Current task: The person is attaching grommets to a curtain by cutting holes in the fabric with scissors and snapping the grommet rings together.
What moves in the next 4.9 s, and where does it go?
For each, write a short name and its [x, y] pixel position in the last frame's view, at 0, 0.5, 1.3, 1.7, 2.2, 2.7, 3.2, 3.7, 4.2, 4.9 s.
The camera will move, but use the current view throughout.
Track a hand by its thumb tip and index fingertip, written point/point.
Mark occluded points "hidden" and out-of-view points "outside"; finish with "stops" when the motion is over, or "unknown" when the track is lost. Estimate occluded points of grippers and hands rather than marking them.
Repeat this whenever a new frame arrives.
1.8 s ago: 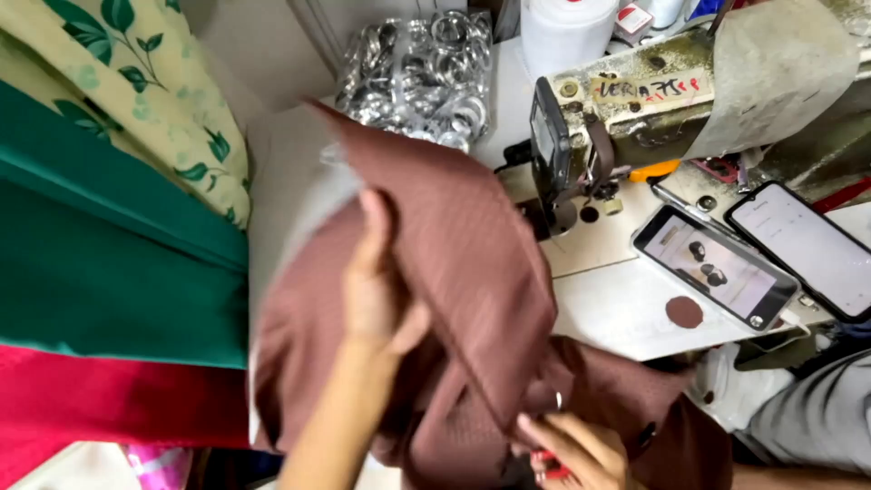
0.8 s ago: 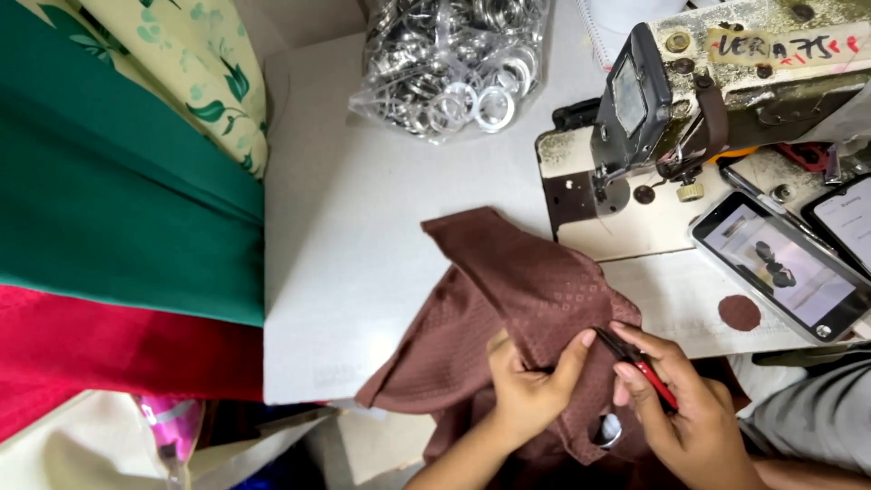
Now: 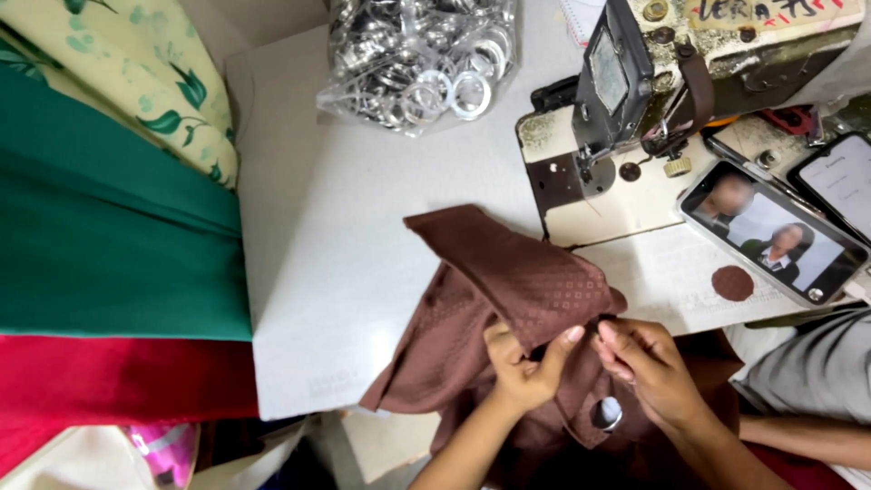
red thread snips: [612, 343] [613, 345] [619, 348] [623, 335] [637, 339] [648, 343] [652, 350] [621, 346] [622, 343] [632, 351]
left hand: [576, 326]/[574, 330] [566, 322]/[543, 354] [583, 324]/[568, 324] [592, 333]/[583, 328] [592, 345]/[573, 353] [590, 357]/[572, 352] [598, 369]/[575, 365] [577, 351]/[553, 356] [585, 352]/[573, 355] [587, 347]/[576, 350]
right hand: [602, 328]/[611, 362] [610, 339]/[602, 363] [617, 323]/[600, 358] [624, 328]/[615, 356] [622, 336]/[623, 361] [614, 354]/[626, 369] [610, 366]/[617, 366] [602, 359]/[649, 342] [604, 359]/[634, 337] [608, 367]/[630, 335]

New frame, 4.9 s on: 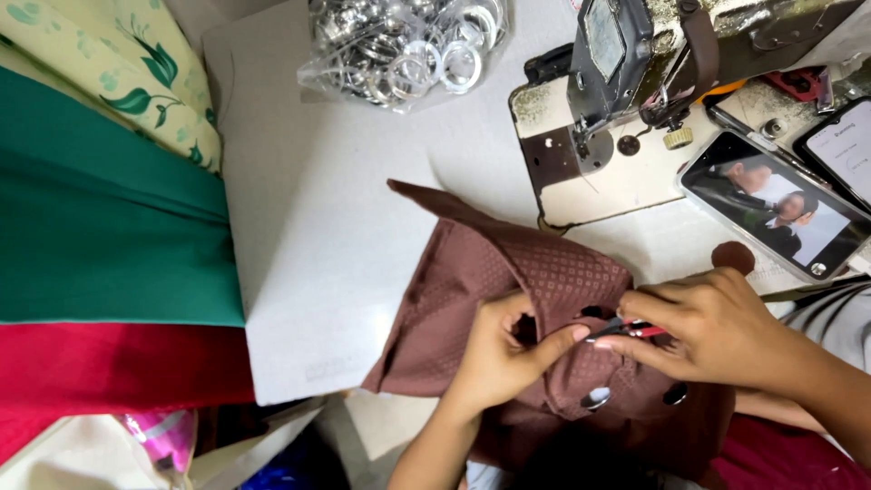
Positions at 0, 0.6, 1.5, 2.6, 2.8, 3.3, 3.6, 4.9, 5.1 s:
brown curtain fabric: [528, 313] [517, 314] [523, 319] [535, 312] [540, 311] [546, 312] [552, 317] [561, 321] [561, 322]
red thread snips: [630, 329] [627, 328] [654, 332] [677, 340] [675, 348] [685, 361] [682, 368] [674, 355] [675, 352]
left hand: [584, 327]/[572, 329] [562, 316]/[556, 321] [549, 322]/[527, 350] [581, 322]/[589, 327] [591, 326]/[597, 335] [610, 328]/[608, 351] [620, 333]/[629, 362] [631, 331]/[647, 366] [624, 329]/[632, 368]
right hand: [606, 346]/[629, 313] [591, 351]/[619, 327] [621, 358]/[656, 335] [631, 339]/[659, 344] [634, 345]/[666, 351] [655, 356]/[684, 362] [657, 367]/[679, 363] [656, 338]/[669, 359] [657, 334]/[672, 361]

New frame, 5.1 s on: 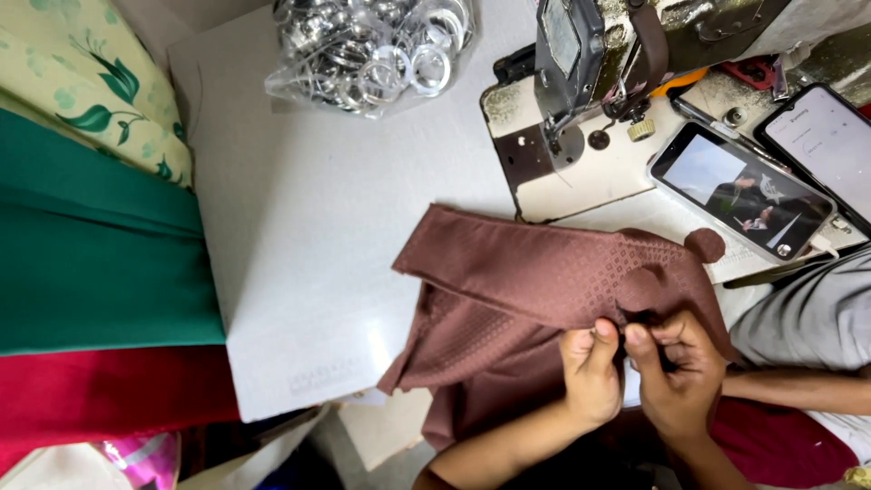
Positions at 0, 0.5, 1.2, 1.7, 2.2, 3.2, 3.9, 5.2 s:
brown curtain fabric: [544, 320] [544, 322] [537, 334] [554, 345] [557, 350] [551, 363] [541, 357] [537, 357]
red thread snips: [656, 343] [650, 342] [612, 357] [606, 333] [599, 309] [603, 307] [600, 311] [612, 311]
left hand: [606, 324]/[616, 361] [612, 327]/[611, 369] [521, 353]/[513, 347] [480, 268]/[483, 246] [538, 276]/[528, 264] [562, 321]/[549, 293] [523, 287]/[512, 262] [499, 299]/[496, 336]
right hand: [638, 327]/[654, 352] [645, 324]/[654, 347] [571, 366]/[603, 331] [571, 388]/[547, 364] [616, 297]/[572, 313] [588, 299]/[584, 326] [588, 310]/[570, 325] [594, 305]/[591, 328]

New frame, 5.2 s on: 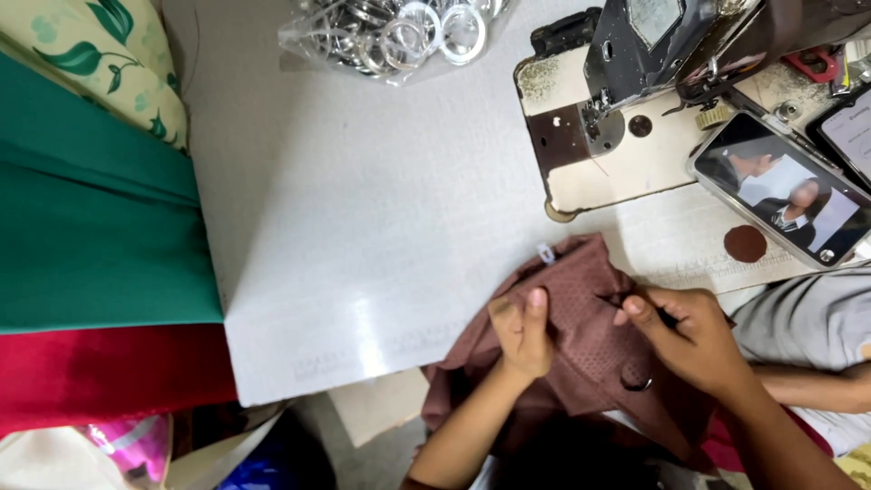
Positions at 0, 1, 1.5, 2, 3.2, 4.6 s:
brown curtain fabric: [572, 357] [581, 363] [580, 367] [579, 374] [588, 361] [594, 361]
red thread snips: [646, 310] [659, 302] [661, 309] [658, 309] [651, 307] [661, 326]
left hand: [535, 292]/[525, 331] [580, 304]/[566, 334] [587, 305]/[582, 320] [599, 314]/[566, 344] [591, 291]/[598, 283] [575, 325]/[581, 296]
right hand: [628, 302]/[620, 326] [623, 312]/[670, 334] [623, 324]/[650, 334] [620, 325]/[668, 326] [626, 322]/[677, 302] [622, 341]/[662, 330]

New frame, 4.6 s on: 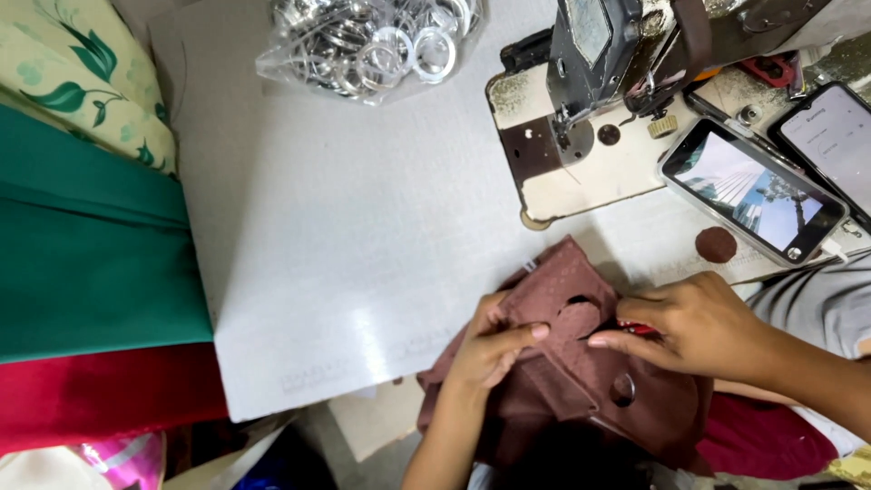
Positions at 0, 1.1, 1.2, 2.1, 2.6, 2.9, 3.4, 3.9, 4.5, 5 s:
red thread snips: [634, 328] [648, 350] [648, 350] [671, 345] [675, 334] [678, 367] [678, 368] [688, 372] [687, 383] [689, 383]
left hand: [549, 330]/[555, 302] [570, 355]/[572, 332] [568, 353]/[569, 324] [588, 352]/[597, 328] [580, 346]/[578, 314] [597, 358]/[599, 328] [597, 354]/[596, 326] [601, 356]/[591, 354] [628, 368]/[631, 357] [628, 366]/[620, 378]
right hand: [597, 344]/[636, 332] [613, 370]/[644, 350] [614, 365]/[642, 351] [635, 361]/[622, 339] [638, 351]/[664, 347] [645, 381]/[641, 353] [648, 376]/[658, 363] [650, 370]/[652, 371] [659, 387]/[682, 397] [657, 377]/[674, 394]

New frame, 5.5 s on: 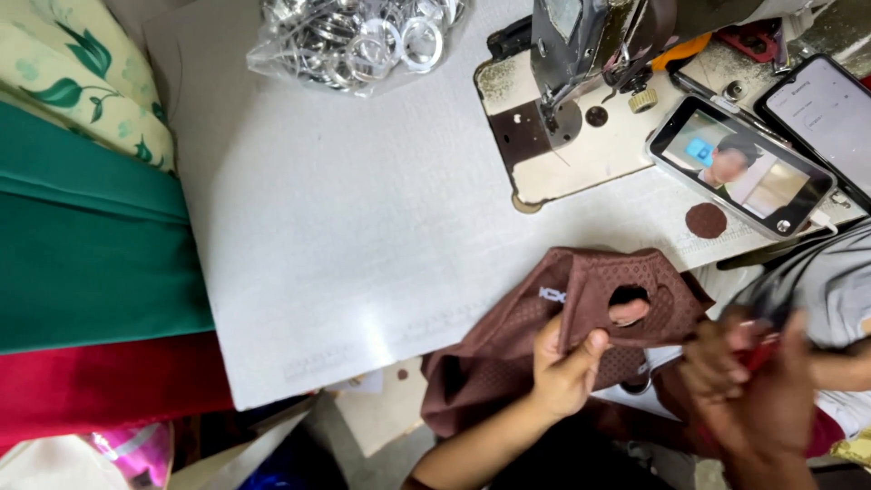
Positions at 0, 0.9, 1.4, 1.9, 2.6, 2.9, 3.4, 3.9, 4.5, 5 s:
brown curtain fabric: [565, 351] [522, 317] [528, 326] [529, 322] [530, 326] [517, 323] [520, 313] [523, 311] [527, 329] [523, 331]
red thread snips: [762, 340] hidden hidden [607, 175] stops
clear plastic bag of grommets: [361, 38] [361, 38] [361, 38] [361, 38] [361, 38] outside outside outside stops
silver grommet ring: hidden hidden hidden hidden hidden hidden hidden hidden [429, 93] [464, 227]
left hand: [601, 337]/[617, 308] [439, 214]/[473, 205] [454, 199]/[482, 201] [460, 198]/[496, 207] [464, 195]/[468, 212] [470, 200]/[470, 221] [488, 201]/[473, 231] [435, 190]/[452, 204] [443, 207]/[461, 226] [449, 212]/[458, 227]
right hand: [799, 314]/[738, 351] [575, 425]/[584, 397] [517, 366]/[500, 357] [560, 255]/[567, 209] [403, 157]/[386, 123] [380, 2]/outside [420, 67]/[406, 61] [421, 61]/[425, 75] [441, 105]/[428, 75] [502, 262]/[474, 252]

